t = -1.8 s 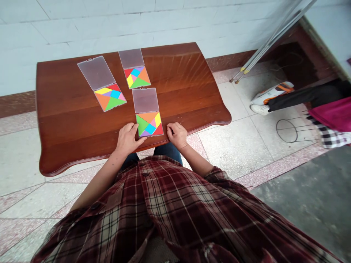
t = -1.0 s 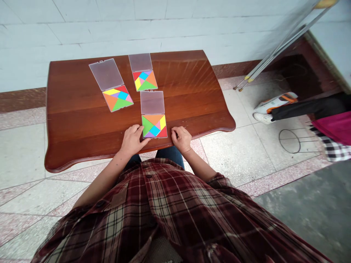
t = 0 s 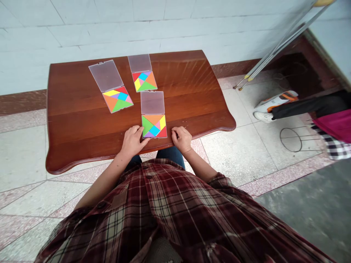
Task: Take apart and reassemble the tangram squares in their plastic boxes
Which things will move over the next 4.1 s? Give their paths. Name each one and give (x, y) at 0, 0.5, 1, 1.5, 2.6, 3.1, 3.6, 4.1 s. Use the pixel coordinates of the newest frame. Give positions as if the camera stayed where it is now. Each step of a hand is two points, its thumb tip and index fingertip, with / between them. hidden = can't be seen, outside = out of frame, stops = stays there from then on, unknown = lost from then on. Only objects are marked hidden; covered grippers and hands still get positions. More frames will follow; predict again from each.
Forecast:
right hand: (174, 131)/(171, 132) (172, 132)/(169, 129) (165, 137)/(164, 131) (158, 138)/(160, 128) (170, 126)/(168, 120) stops

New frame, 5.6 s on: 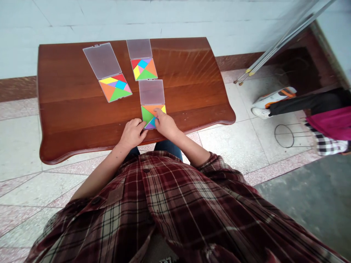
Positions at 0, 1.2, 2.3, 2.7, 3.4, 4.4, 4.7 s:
blue square and purple triangle tangram pieces: (152, 124) (153, 124) (181, 108) stops
small pink tangram triangle: (158, 116) (158, 116) (158, 116) (158, 116) (158, 115) (177, 106) (184, 105)
right hand: (157, 120)/(152, 110) (154, 128)/(152, 117) (182, 107)/(180, 102) (177, 108)/(178, 101) (160, 117)/(164, 112) (181, 106)/(175, 107) (186, 106)/(184, 107)

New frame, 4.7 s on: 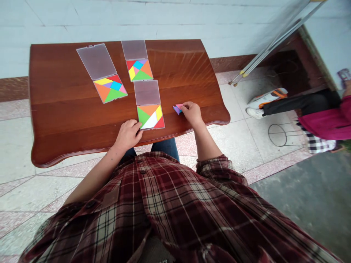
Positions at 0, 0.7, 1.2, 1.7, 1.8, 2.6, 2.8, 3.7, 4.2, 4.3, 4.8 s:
yellow tangram parallelogram: (159, 113) (159, 112) (162, 109) (170, 111) stops
red tangram triangle: (161, 123) (161, 123) (161, 123) (161, 123) (161, 123) (159, 125) (160, 124) (186, 118) (180, 116) stops
right hand: (181, 107)/(180, 108) (156, 116)/(161, 109) (166, 112)/(163, 107) (173, 112)/(172, 109) (172, 113)/(171, 110) (165, 127)/(158, 122) (164, 127)/(160, 124) (187, 118)/(189, 119) (182, 113)/(182, 112) (182, 113)/(181, 111) (178, 109)/(180, 105)

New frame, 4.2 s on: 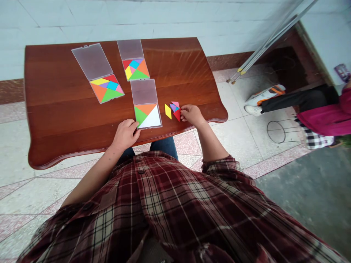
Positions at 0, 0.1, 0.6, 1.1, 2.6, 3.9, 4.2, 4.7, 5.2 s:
large green tangram triangle: (140, 115) (140, 115) (140, 115) (140, 115) (140, 115) (139, 115) (140, 115) (171, 96) (174, 97)
right hand: (180, 112)/(180, 111) (180, 112)/(179, 110) (176, 108)/(178, 104) (149, 113)/(145, 105) (143, 118)/(141, 116) (149, 116)/(153, 112) (143, 115)/(147, 112) (175, 95)/(176, 93) unknown

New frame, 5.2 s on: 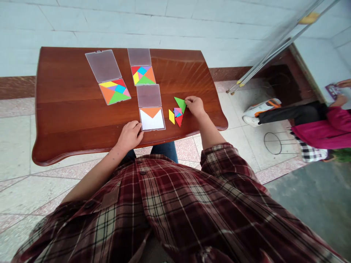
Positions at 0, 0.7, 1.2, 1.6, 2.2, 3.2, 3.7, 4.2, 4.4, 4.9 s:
red tangram triangle: (179, 121) (179, 121) (179, 121) (179, 121) (179, 121) (180, 120) (180, 121) (182, 125) (181, 125) (187, 124)
large orange tangram triangle: (152, 112) (148, 111) (147, 108) (180, 89) (192, 105) stops
left hand: (142, 132)/(142, 127) (143, 132)/(144, 128) (142, 132)/(144, 128) (142, 131)/(143, 128) (142, 132)/(143, 128) (142, 131)/(143, 128) (142, 131)/(143, 129) (139, 137)/(142, 135) (138, 139)/(142, 136) (138, 137)/(141, 130)

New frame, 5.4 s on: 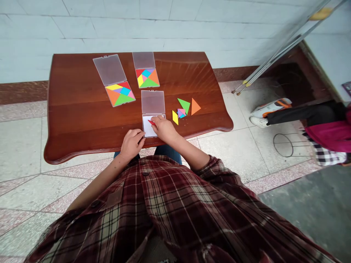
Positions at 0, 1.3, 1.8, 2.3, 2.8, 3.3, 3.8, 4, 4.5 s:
red tangram triangle: (152, 123) (147, 133) stops
right hand: (154, 124)/(152, 122) (150, 133)/(147, 132) (152, 132)/(151, 128) (155, 131)/(151, 128) (153, 134)/(149, 133) (193, 110)/(194, 106) (192, 110)/(200, 104) (194, 110)/(201, 106) (201, 102)/(206, 105)

